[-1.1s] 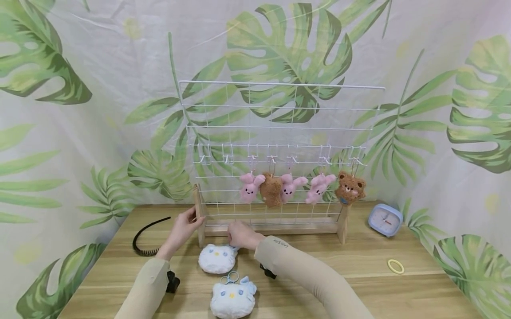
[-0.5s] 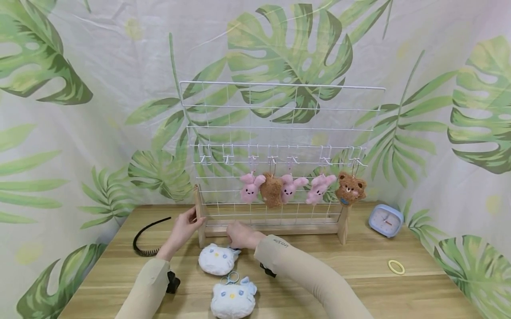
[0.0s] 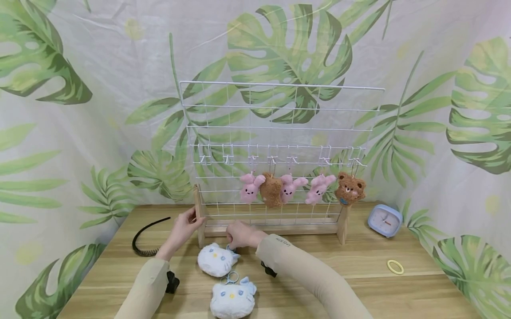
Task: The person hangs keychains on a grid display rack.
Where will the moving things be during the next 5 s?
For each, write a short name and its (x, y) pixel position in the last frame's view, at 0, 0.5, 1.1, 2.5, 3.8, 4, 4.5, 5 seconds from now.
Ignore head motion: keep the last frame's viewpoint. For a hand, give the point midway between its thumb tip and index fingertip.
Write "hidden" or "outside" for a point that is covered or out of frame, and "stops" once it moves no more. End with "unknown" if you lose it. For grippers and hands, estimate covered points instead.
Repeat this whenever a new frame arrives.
white cat plush keychain: (216, 260) (216, 260) (217, 261) (225, 187) stops
right hand: (224, 243) (224, 243) (222, 239) (219, 158) (222, 160) (223, 185) (226, 264) (226, 270)

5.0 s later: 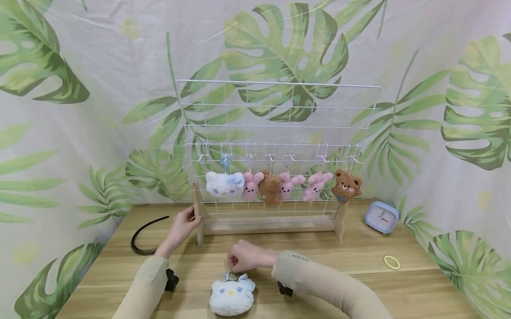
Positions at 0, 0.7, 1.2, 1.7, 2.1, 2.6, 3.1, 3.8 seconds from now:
white cat plush keychain: (232, 297) (232, 296) (232, 296) (232, 296) (232, 295) (231, 241) (207, 203) (197, 189)
right hand: (224, 268) (215, 273) (221, 271) (225, 263) (224, 257) (219, 223) (195, 174) (190, 159)

